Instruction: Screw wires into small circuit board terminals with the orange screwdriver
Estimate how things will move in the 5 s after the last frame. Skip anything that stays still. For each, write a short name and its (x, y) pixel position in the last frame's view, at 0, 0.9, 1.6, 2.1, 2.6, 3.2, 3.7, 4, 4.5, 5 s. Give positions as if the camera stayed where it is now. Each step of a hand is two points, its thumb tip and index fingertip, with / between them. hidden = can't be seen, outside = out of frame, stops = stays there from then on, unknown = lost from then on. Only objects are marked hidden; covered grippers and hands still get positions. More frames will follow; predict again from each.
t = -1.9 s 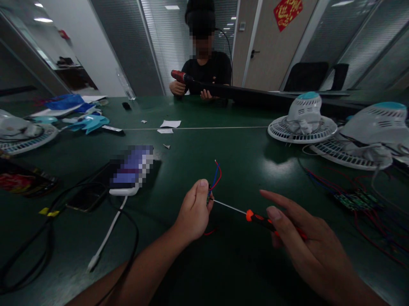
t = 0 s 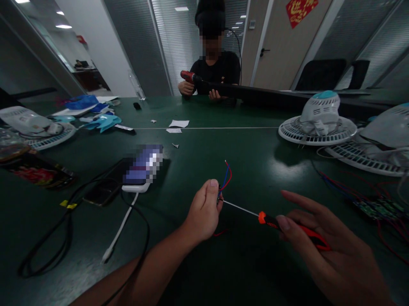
right hand: (282, 220)/(278, 197) (287, 216)/(270, 193) (281, 220)/(279, 195) (287, 220)/(275, 194) (286, 218)/(282, 190) (285, 221)/(286, 193) (286, 215)/(275, 195) (283, 217)/(278, 195) stops

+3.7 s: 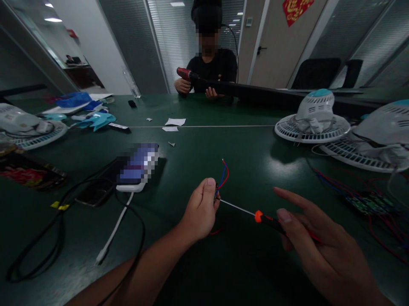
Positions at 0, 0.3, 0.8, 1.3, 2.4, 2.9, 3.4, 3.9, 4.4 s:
right hand: (282, 212)/(271, 193) (278, 214)/(274, 192) (279, 217)/(280, 191) (279, 216)/(277, 191) (274, 215)/(277, 189) (282, 207)/(272, 191) (278, 213)/(274, 192) (277, 213)/(278, 190) (278, 207)/(272, 190)

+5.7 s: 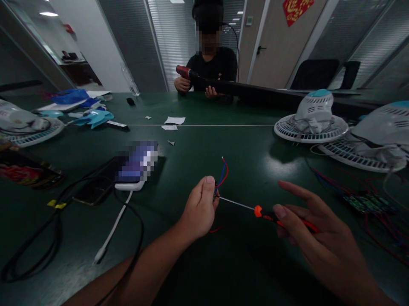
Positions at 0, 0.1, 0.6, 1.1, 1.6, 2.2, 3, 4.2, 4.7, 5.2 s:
right hand: (276, 206)/(275, 185) (276, 207)/(275, 185) (278, 210)/(281, 188) (282, 206)/(275, 189) (281, 207)/(279, 187) (290, 200)/(278, 188) (277, 207)/(277, 186) (276, 208)/(278, 187) (282, 204)/(271, 189) (275, 209)/(275, 188)

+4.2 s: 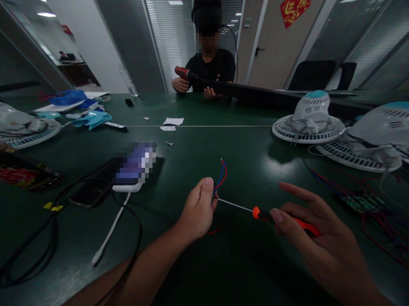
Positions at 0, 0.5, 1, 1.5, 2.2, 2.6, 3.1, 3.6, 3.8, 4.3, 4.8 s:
right hand: (273, 209)/(275, 188) (279, 204)/(269, 190) (273, 210)/(273, 188) (282, 200)/(271, 188) (274, 208)/(276, 187) (276, 208)/(274, 187) (276, 207)/(274, 187) (275, 209)/(275, 189) (281, 201)/(270, 189) (276, 206)/(273, 187) (275, 208)/(277, 187)

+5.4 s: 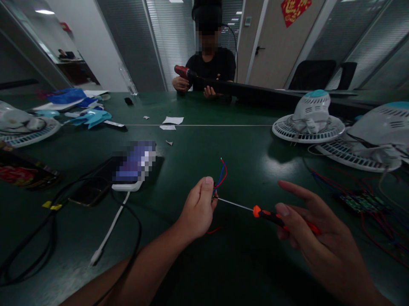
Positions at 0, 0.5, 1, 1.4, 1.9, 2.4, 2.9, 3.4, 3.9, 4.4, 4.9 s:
right hand: (279, 205)/(275, 186) (276, 210)/(278, 188) (276, 204)/(271, 187) (274, 206)/(277, 185) (280, 199)/(271, 189) (273, 207)/(274, 186) (283, 198)/(271, 189) (275, 207)/(277, 184) (292, 197)/(276, 187) (277, 206)/(277, 185) (277, 209)/(280, 185)

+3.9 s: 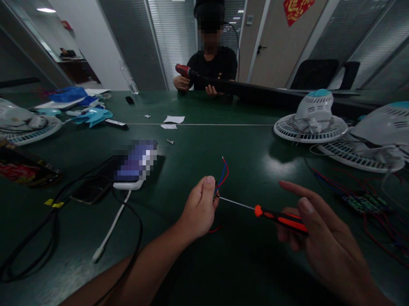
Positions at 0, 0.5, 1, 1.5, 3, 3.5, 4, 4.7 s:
right hand: (294, 197)/(278, 187) (279, 206)/(280, 184) (279, 209)/(283, 185) (281, 205)/(279, 184) (277, 209)/(282, 184) (279, 204)/(274, 187) (277, 209)/(281, 185) (277, 205)/(273, 188)

